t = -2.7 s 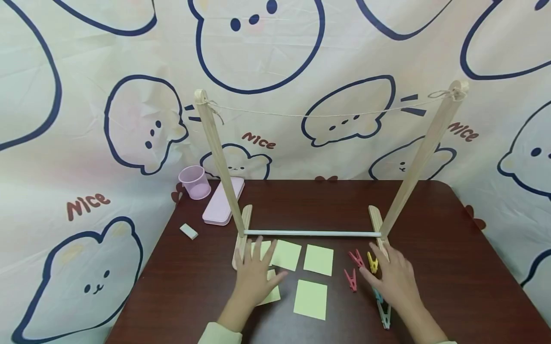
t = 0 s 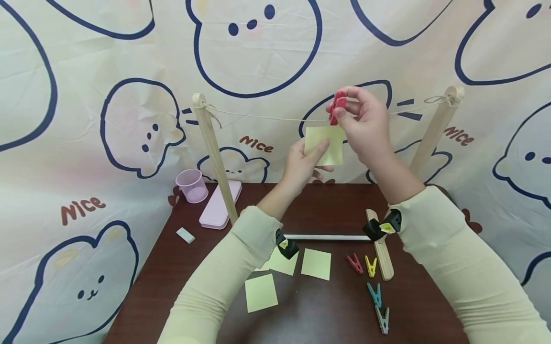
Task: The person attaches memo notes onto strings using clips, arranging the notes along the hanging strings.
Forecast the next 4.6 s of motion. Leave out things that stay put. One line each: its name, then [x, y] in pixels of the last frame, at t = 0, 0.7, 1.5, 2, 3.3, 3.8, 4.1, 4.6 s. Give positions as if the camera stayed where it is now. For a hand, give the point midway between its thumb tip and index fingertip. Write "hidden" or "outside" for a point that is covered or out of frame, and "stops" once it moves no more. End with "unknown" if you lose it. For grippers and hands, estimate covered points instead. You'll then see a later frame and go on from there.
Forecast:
yellow memo note: [261, 292] [261, 292] [261, 292] [265, 293] [272, 282] [274, 246] [272, 211] [279, 165]
red clothespin: [337, 108] [337, 110] [330, 119] stops
gray clothespin: [383, 320] [383, 320] [383, 320] [383, 320] hidden [343, 243] [317, 176] [297, 109]
left hand: [322, 140] [325, 136] [308, 172] [259, 281] [266, 275] [266, 239] [265, 204] [270, 159]
right hand: [327, 100] [327, 103] [357, 142] [373, 283] [375, 301] [333, 237] [310, 169] [289, 91]

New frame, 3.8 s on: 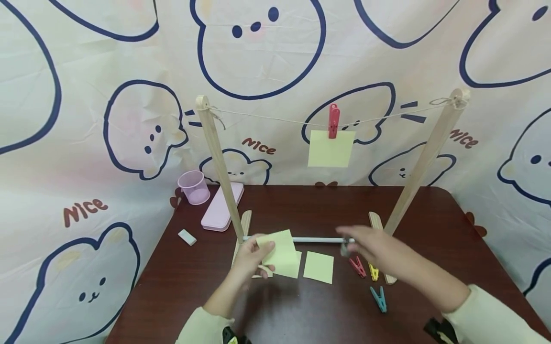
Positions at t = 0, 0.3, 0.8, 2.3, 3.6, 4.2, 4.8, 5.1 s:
yellow memo note: [276, 248] [274, 214] [282, 168] [286, 145] stops
yellow memo note: [263, 263] [263, 263] [263, 263] [263, 263] [265, 262] [262, 263] [257, 238] [252, 215]
gray clothespin: [346, 247] [321, 178] [300, 111] [294, 120] stops
blue clothespin: [379, 299] [379, 299] [379, 299] [379, 299] [379, 295] [380, 294] [382, 265] [354, 229]
left hand: [269, 242] [267, 206] [273, 161] [264, 175] [256, 257] [252, 261] [249, 235] [239, 210]
right hand: [336, 240] [314, 172] [294, 93] [331, 153] [365, 288] [369, 288] [369, 261] [345, 231]

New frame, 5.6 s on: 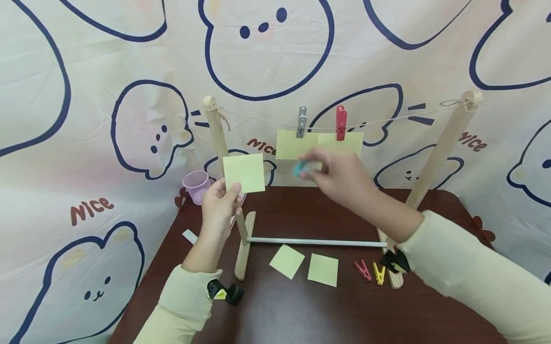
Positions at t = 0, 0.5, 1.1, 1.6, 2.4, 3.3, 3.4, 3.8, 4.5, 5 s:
yellow memo note: [244, 173] [256, 156] [259, 147] [259, 141] stops
yellow memo note: [287, 261] [287, 261] [287, 261] [287, 261] [287, 261] [286, 261] [286, 261] [282, 257] [324, 236] [362, 186]
blue clothespin: [302, 169] [262, 111] [264, 122] [265, 118] stops
red clothespin: [363, 270] [363, 270] [363, 270] [363, 270] [363, 270] [360, 264] [360, 263] [363, 269] [378, 245] [403, 169]
left hand: [235, 182] [242, 161] [246, 149] [243, 151] [270, 251] [274, 256] [272, 256] [271, 254] [311, 237] [348, 188]
right hand: [294, 169] [255, 106] [254, 117] [262, 111] [372, 261] [353, 262] [352, 262] [355, 259] [367, 244] [394, 168]

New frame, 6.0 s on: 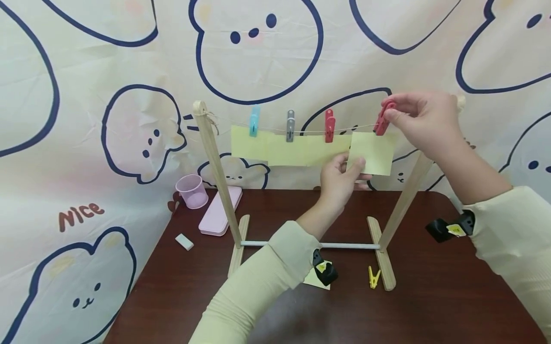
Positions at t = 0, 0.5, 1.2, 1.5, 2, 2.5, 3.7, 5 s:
yellow memo note: [315, 277] [315, 277] [315, 277] [315, 277] [318, 274] [314, 276] [311, 275] [360, 216]
yellow clothespin: [374, 277] [374, 277] [374, 277] [374, 277] [367, 271] hidden [375, 271] [418, 194]
left hand: [357, 157] [359, 156] [305, 257] [298, 266] [306, 266] [306, 269] [301, 273] [348, 218]
right hand: [376, 106] [374, 108] [385, 231] [371, 264] [360, 268] [358, 268] [364, 269] [411, 188]

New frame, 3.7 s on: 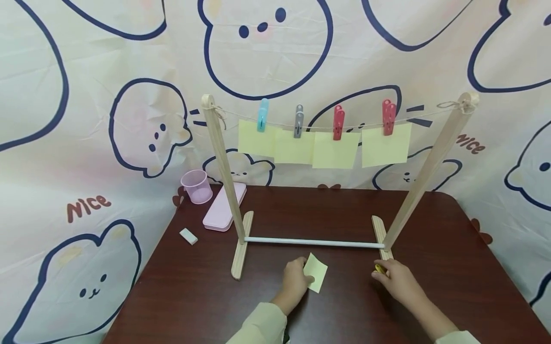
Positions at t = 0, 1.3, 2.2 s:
yellow memo note: [315, 272] [368, 214] hidden
yellow clothespin: [380, 269] [428, 191] hidden
left hand: [304, 270] [354, 216] unknown
right hand: [368, 268] [419, 187] unknown

